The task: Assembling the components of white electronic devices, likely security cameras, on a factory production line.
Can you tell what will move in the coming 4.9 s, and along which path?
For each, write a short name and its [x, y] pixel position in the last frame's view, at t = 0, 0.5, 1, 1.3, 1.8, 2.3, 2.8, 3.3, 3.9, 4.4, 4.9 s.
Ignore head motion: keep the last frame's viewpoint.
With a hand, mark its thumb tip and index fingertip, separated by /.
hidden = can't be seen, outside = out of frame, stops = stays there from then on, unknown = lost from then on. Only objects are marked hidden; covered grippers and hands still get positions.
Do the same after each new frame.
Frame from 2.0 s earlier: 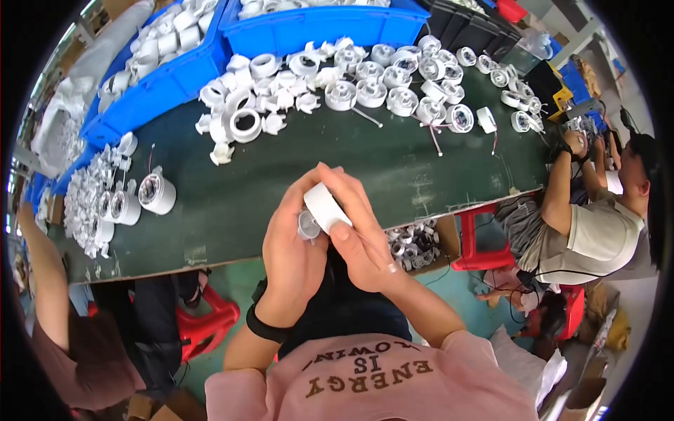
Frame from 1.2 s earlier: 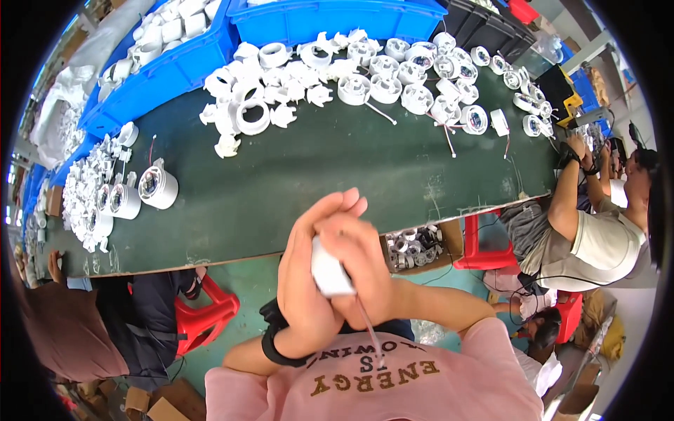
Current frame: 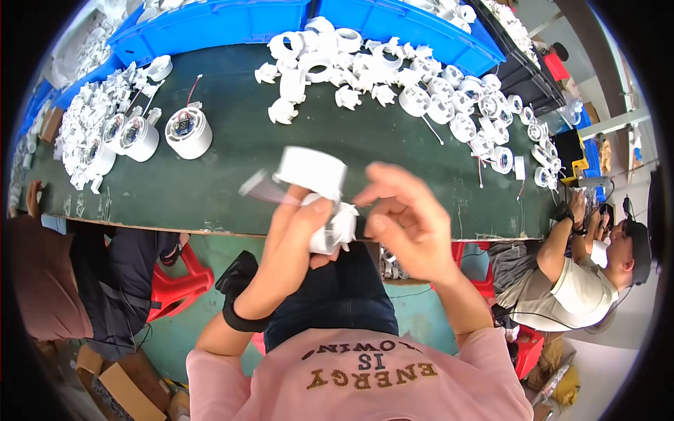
white wired motor base: [321, 224] [289, 241] [277, 242] [228, 224] [318, 233] [363, 250] [355, 215] [422, 192] [419, 190] [418, 222] [404, 252]
white plastic ring: [311, 172] [250, 107] [258, 124] [263, 135] [347, 235] [392, 254] [375, 218] [422, 176] [417, 172] [408, 211] hidden
white cylindrical outer housing: hidden hidden hidden hidden hidden hidden hidden hidden outside [397, 197] [383, 246]
left hand: [317, 192]/[332, 187] [274, 209]/[301, 216] [257, 209]/[290, 219] [191, 199]/[240, 195] [298, 200]/[326, 209] [354, 229]/[365, 223] [354, 193]/[362, 188] outside outside [406, 230]/[387, 143] [379, 251]/[381, 196]
right hand: [378, 216]/[374, 166] [313, 151]/[301, 117] [258, 92]/[254, 69] [265, 156]/[262, 102] [331, 270]/[338, 209] [370, 283]/[383, 226] [359, 248]/[389, 183] [402, 203]/[433, 160] [401, 205]/[432, 166] [397, 249]/[438, 194] [381, 287]/[413, 217]

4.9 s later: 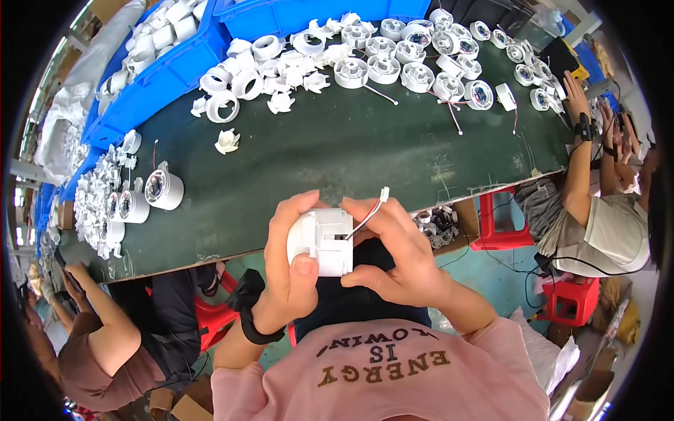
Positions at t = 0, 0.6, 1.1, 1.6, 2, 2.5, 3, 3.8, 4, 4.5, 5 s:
white wired motor base: [345, 242] [200, 218] [154, 216] stops
white cylindrical outer housing: [318, 242] [202, 219] [162, 217] stops
white wired motor base: [417, 77] [417, 77] [424, 84] [427, 144] [373, 93] [407, 106] [402, 117] [266, 213] [258, 241] [263, 235] [304, 237]
white plastic ring: [266, 47] [266, 47] [266, 47] [266, 47] [266, 47] [266, 47] [266, 47] [266, 47] [278, 44] [291, 174] [334, 234]
white fan impeller: hidden hidden hidden hidden hidden [396, 124] [395, 129] [278, 234] [275, 261] [280, 223] hidden
left hand: [306, 250]/[310, 191] [203, 214]/[197, 195] [227, 147]/[211, 116] [325, 104]/[332, 79] [305, 127]/[308, 108] [330, 105]/[333, 83] [351, 103]/[342, 97] [250, 202]/[280, 181] [250, 230]/[274, 217] [239, 210]/[272, 209] [277, 210]/[309, 210]
right hand: [341, 280]/[347, 202] [411, 112]/[399, 70] [430, 97]/[411, 71] [418, 152]/[430, 135] [379, 97]/[369, 77] [414, 113]/[404, 89] [405, 124]/[399, 96] [277, 102]/[270, 99] [286, 43]/[279, 31] [308, 172]/[296, 133] [333, 268]/[324, 206]

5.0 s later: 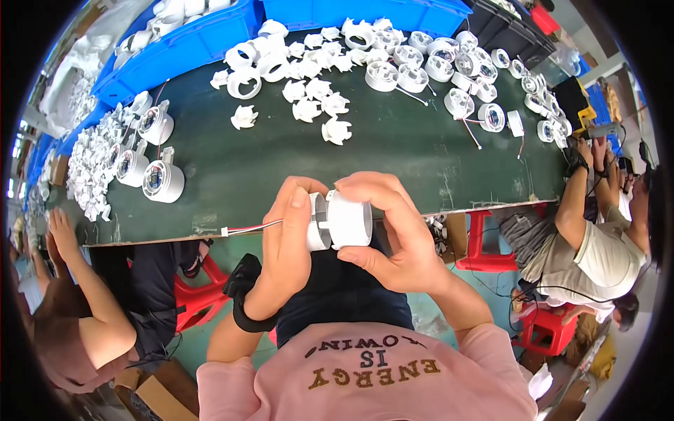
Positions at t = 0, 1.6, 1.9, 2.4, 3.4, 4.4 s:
white wired motor base: [316, 221] [331, 199] [382, 173] [402, 181] [405, 183] [389, 168]
white plastic ring: [349, 221] [351, 200] [400, 174] [390, 169] [393, 173] [378, 154]
left hand: [296, 188]/[322, 197] [333, 178]/[335, 163] [391, 238]/[384, 145] [215, 28]/[224, 11] [213, 20]/outside [333, 58]/[340, 45]
right hand: [341, 257]/[346, 191] [349, 233]/[374, 158] [368, 195]/[403, 140] [382, 197]/[405, 150] [384, 198]/[408, 156] [369, 179]/[400, 135]

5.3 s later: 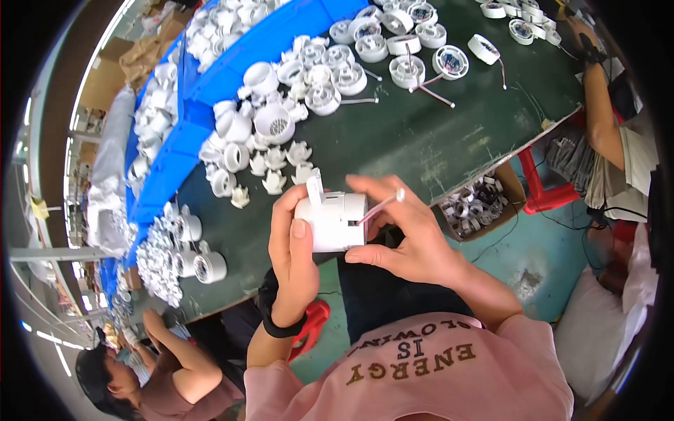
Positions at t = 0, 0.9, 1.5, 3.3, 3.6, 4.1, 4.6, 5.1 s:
white wired motor base: [356, 221] [327, 258] [214, 257] [208, 252] stops
white cylindrical outer housing: [329, 221] [317, 257] [223, 256] [217, 252] stops
white wired motor base: [406, 71] [406, 71] [418, 71] [392, 133] [382, 133] [245, 281] [250, 270] [283, 265]
white plastic ring: [236, 157] [236, 157] [236, 157] [236, 157] [236, 157] [236, 157] [266, 268] [311, 257]
white fan impeller: [304, 174] [304, 174] [304, 174] hidden [385, 147] [270, 289] [265, 254] hidden
white fan impeller: hidden hidden hidden [324, 177] [315, 187] stops
left hand: [294, 220]/[304, 188] [339, 271]/[310, 226] [213, 250]/[210, 243] [322, 180]/[315, 164] [359, 223]/[328, 169] [255, 273]/[251, 258] [238, 262]/[258, 239] [281, 249]/[296, 235]
right hand: [350, 259]/[354, 183] [343, 279]/[341, 230] [434, 79]/[399, 67] [402, 144]/[385, 113] [389, 147]/[382, 117] [253, 181]/[244, 169] [268, 236]/[277, 253] [337, 271]/[290, 242]

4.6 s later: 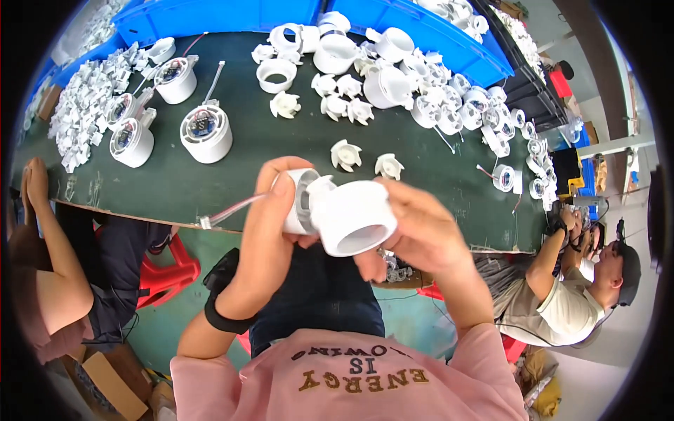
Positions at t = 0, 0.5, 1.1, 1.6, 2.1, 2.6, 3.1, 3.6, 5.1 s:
white cylindrical outer housing: [385, 86] [385, 86] [385, 86] [385, 86] [385, 86] [385, 86] [385, 86] [385, 86] [400, 82]
white wired motor base: [300, 201] [384, 229] [404, 243] [391, 271] [373, 266] [355, 221] [386, 233] [301, 230] [423, 195]
white plastic ring: [354, 218] [382, 234] [384, 245] [387, 268] [388, 256] [358, 218] [380, 218] [323, 208] [387, 182]
left hand: [284, 177]/[312, 168] [359, 204]/[357, 198] [358, 227]/[360, 208] [369, 266]/[370, 229] [370, 251]/[373, 223] [321, 196]/[352, 196] [340, 211]/[369, 200] [317, 234]/[308, 183] [393, 107]/[389, 61]
right hand: [395, 188]/[355, 206] [377, 260]/[382, 206] [377, 271]/[382, 211] [362, 309]/[387, 224] [407, 288]/[405, 207] [343, 253]/[374, 205] [359, 261]/[389, 199] [325, 245]/[341, 189] [393, 209]/[417, 175]

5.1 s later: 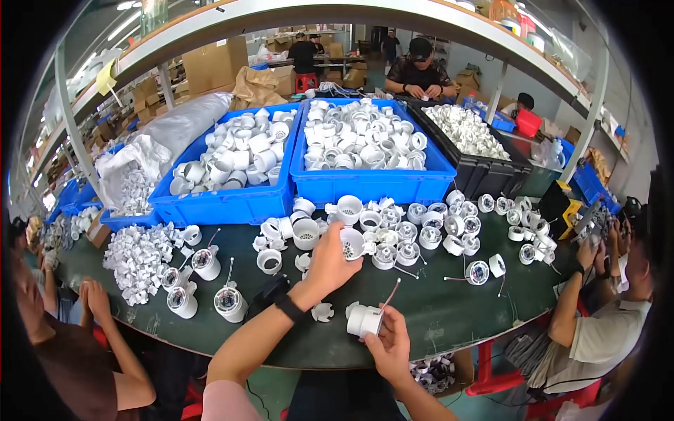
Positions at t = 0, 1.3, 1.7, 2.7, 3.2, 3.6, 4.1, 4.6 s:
white cylindrical outer housing: [349, 243] [307, 358] [308, 371] [218, 301] [221, 283] stops
white wired motor base: [371, 322] [327, 361] [328, 374] [216, 300] [216, 278] stops
white wired motor base: hidden hidden hidden hidden hidden [460, 268] [389, 287] [383, 288]
white fan impeller: [357, 308] [357, 308] [357, 308] [357, 308] [357, 308] [357, 308] [357, 308] [371, 296]
left hand: [357, 260]/[343, 226] [287, 330]/[311, 342] [290, 341]/[313, 356] [216, 294]/[215, 292] [342, 345]/[345, 309] [343, 314]/[335, 276] [337, 333]/[334, 298] [353, 369]/[354, 331]
right hand: [366, 335]/[383, 306] [322, 386]/[328, 343] [322, 397]/[325, 357] [421, 317]/[422, 301] [411, 257]/[411, 235] [446, 277]/[453, 259] [394, 289]/[389, 270] [389, 294]/[384, 274]

